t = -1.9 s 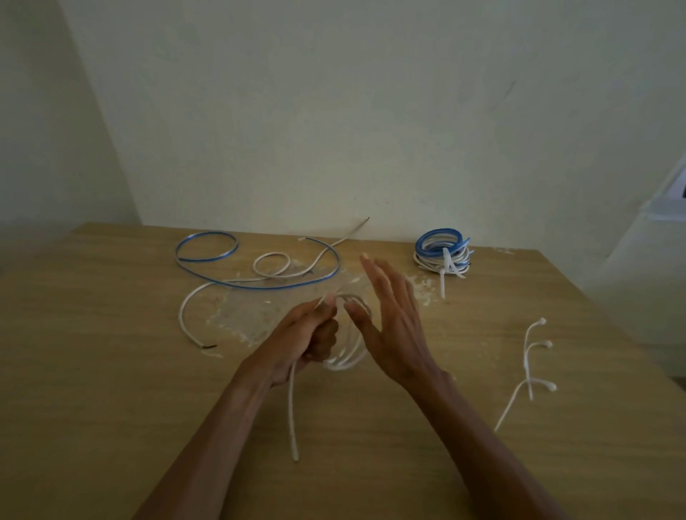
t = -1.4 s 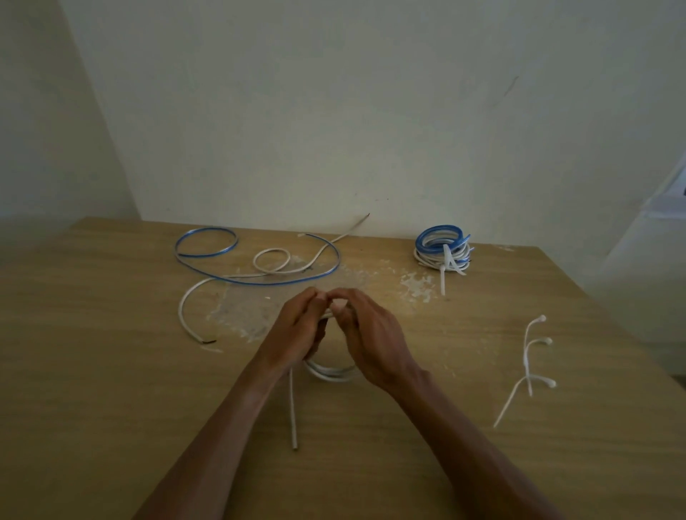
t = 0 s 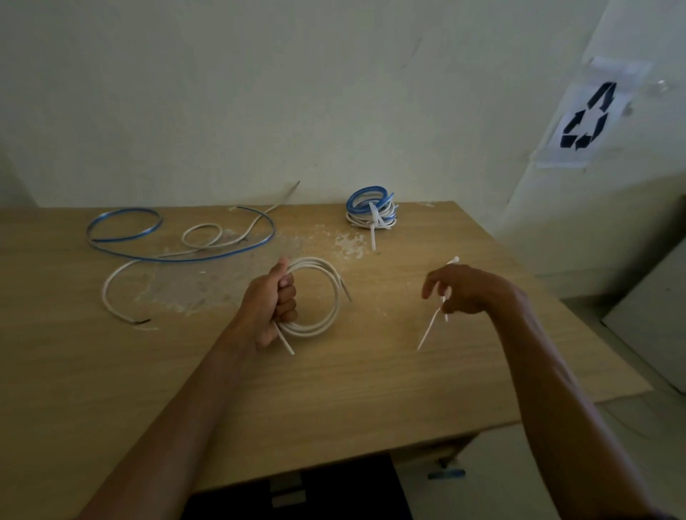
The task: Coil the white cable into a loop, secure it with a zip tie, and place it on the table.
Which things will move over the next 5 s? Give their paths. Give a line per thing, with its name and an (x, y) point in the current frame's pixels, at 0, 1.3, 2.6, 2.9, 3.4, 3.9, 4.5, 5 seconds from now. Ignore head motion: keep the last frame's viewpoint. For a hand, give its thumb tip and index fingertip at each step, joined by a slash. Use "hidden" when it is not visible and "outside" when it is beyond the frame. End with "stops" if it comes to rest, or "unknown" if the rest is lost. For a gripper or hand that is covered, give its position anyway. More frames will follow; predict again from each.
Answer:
white cable: (311, 298) (273, 283) (281, 282) (285, 273) (287, 274) (287, 272) (286, 280) (292, 292)
white zip tie: (435, 315) (252, 244) (282, 243) (279, 246) (282, 248) (279, 248) (281, 252) (293, 260)
left hand: (285, 259)/(283, 286) (253, 249)/(271, 252) (278, 254)/(277, 243) (280, 258)/(280, 246) (281, 259)/(284, 249) (282, 259)/(283, 248) (283, 262)/(287, 251) (290, 259)/(296, 260)
right hand: (446, 312)/(428, 302) (278, 275)/(281, 271) (295, 255)/(301, 242) (292, 256)/(297, 244) (291, 257)/(296, 246) (294, 256)/(297, 247) (292, 257)/(294, 252) (302, 252)/(300, 253)

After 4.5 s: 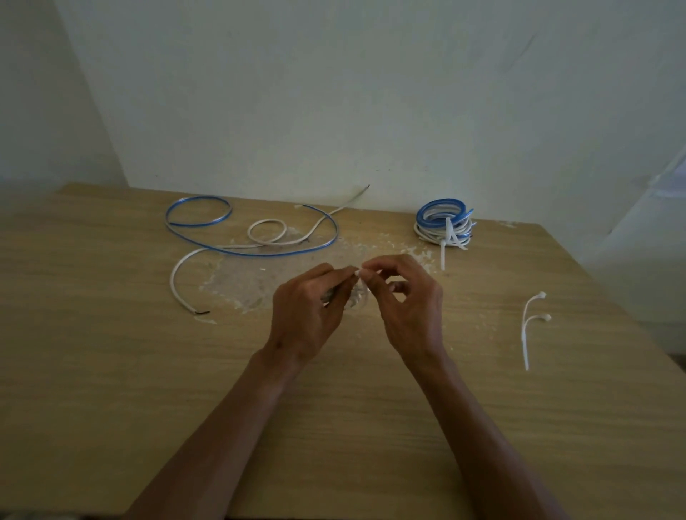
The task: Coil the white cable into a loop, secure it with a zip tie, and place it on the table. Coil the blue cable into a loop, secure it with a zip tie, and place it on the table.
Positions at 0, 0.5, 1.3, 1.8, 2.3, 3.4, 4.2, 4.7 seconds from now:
white cable: (352, 296) (357, 311) (345, 312) (367, 304) (370, 312) (357, 346) (444, 209) (447, 208)
white zip tie: (359, 273) (370, 285) (364, 260) (395, 249) (392, 250) (382, 325) (446, 217) (454, 217)
left hand: (351, 276)/(356, 264) (359, 275)/(365, 275) (344, 273)/(352, 270) (376, 277)/(375, 279) (380, 283)/(377, 288) (370, 273)/(368, 278) (334, 283)/(323, 250) (307, 266)/(288, 231)
right hand: (362, 273)/(364, 268) (373, 268)/(371, 269) (359, 267)/(357, 264) (388, 258)/(382, 259) (383, 263)/(378, 262) (375, 316)/(383, 324) (439, 231)/(447, 237) (459, 226)/(469, 221)

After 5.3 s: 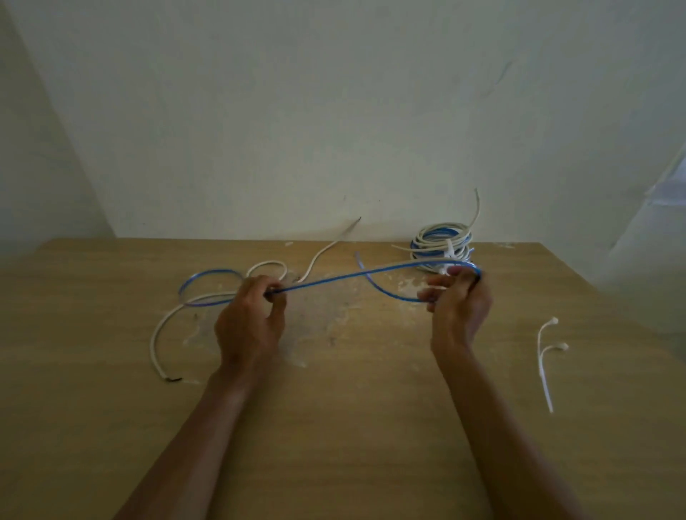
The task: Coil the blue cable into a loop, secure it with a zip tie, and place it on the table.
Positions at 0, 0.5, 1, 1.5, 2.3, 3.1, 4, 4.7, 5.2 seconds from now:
blue cable: (332, 279) (349, 263) (298, 284) (341, 285) (364, 284) (299, 335) (276, 301) (317, 309) (347, 289)
left hand: (280, 295)/(280, 285) (293, 298)/(268, 262) (280, 297)/(292, 293) (252, 294)/(257, 298) (315, 316)/(314, 332) (310, 292)/(320, 298) (233, 279)/(222, 289) (256, 269)/(263, 288) (278, 277)/(284, 298)
right hand: (463, 276)/(445, 274) (402, 282)/(389, 283) (344, 310)/(343, 306) (406, 276)/(392, 266) (418, 280)/(411, 271) (315, 305)/(312, 296) (368, 280)/(380, 302) (381, 284)/(384, 318) (404, 283)/(402, 279)

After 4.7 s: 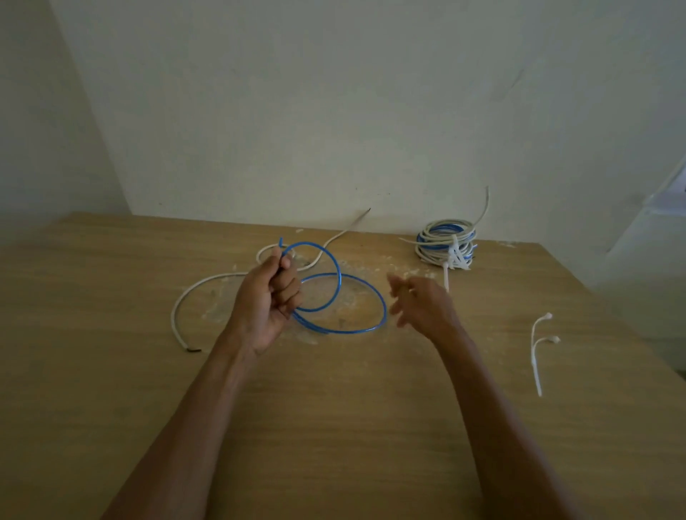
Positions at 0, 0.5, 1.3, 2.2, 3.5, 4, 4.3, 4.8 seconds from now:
blue cable: (330, 292) (360, 275) (362, 262) (319, 319) (332, 300) (330, 327) (341, 335) (362, 332)
left hand: (278, 251)/(285, 268) (298, 259)/(303, 279) (291, 268)/(298, 271) (312, 270)/(314, 278) (298, 257)/(313, 293) (315, 285)/(326, 313) (323, 284)/(338, 290) (335, 291)/(340, 319)
right hand: (391, 272)/(392, 304) (412, 273)/(410, 269) (421, 265)/(417, 255) (351, 276)/(352, 275) (365, 285)/(352, 270) (331, 289)/(323, 280) (340, 281)/(337, 295) (452, 275)/(464, 288)

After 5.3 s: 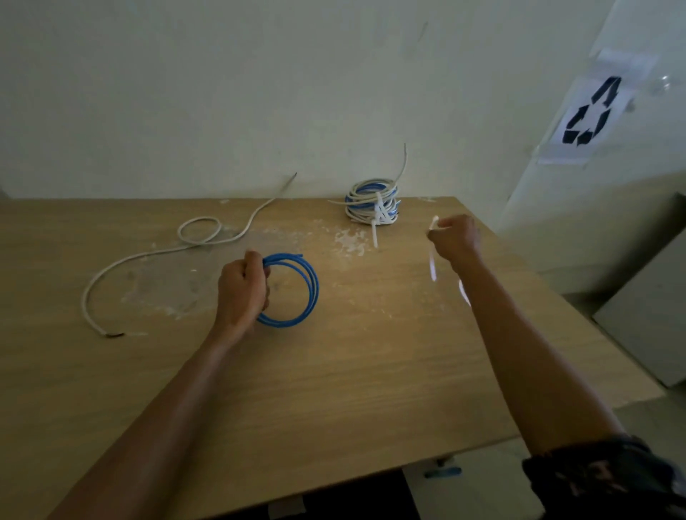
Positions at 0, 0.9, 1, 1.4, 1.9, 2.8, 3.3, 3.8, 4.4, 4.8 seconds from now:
blue cable: (287, 289) (251, 267) (259, 268) (253, 289) (266, 278) (268, 277) (279, 275) (283, 277) (290, 284) (306, 288)
white zip tie: (433, 249) (237, 274) (242, 240) (245, 231) (268, 230) (274, 246) (287, 257) (290, 254) (310, 241) (320, 235)
left hand: (252, 252)/(264, 280) (228, 244)/(238, 268) (234, 242)/(251, 273) (250, 239)/(258, 250) (269, 243)/(277, 229) (276, 247)/(279, 254) (285, 257)/(287, 260) (288, 257)/(291, 266) (300, 254)/(302, 267) (316, 260)/(327, 263)
right hand: (428, 236)/(434, 233) (256, 277)/(250, 274) (268, 273)/(262, 268) (258, 264)/(257, 258) (284, 243)/(272, 258) (283, 254)/(278, 269) (295, 253)/(293, 247) (298, 248)/(292, 248) (323, 231)/(322, 225) (335, 215)/(334, 212)

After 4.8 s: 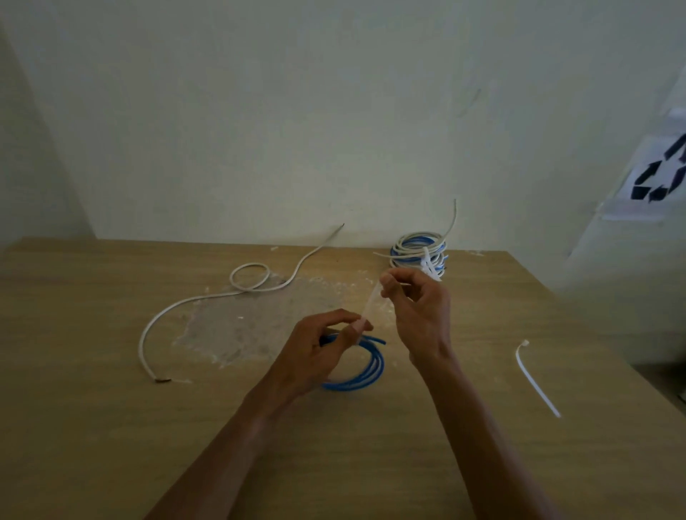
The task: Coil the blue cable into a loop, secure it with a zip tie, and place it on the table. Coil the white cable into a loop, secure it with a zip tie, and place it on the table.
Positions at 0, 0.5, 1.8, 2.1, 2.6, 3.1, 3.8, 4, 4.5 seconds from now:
blue cable: (354, 362) (342, 372) (424, 235) (430, 234) stops
white cable with dark tip: (248, 288) (248, 288) (248, 288) (248, 288) (248, 286) (320, 314) (320, 242) (291, 218) (375, 201)
white zip tie: (370, 303) (354, 328) (440, 248) (445, 253) (454, 262) stops
left hand: (362, 323)/(373, 326) (326, 309)/(350, 331) (330, 333)/(313, 298) (278, 327)/(262, 299) (265, 304)/(251, 285) (324, 300)/(318, 301) (270, 230)/(254, 240) (235, 186)/(223, 204) (339, 204)/(342, 204)
right hand: (384, 277)/(383, 275) (356, 281)/(355, 261) (445, 250)/(445, 254) (426, 243)/(423, 238) (328, 328)/(327, 313) (337, 300)/(332, 300) (398, 274)/(400, 279) (382, 297)/(381, 298) (392, 284)/(379, 269)

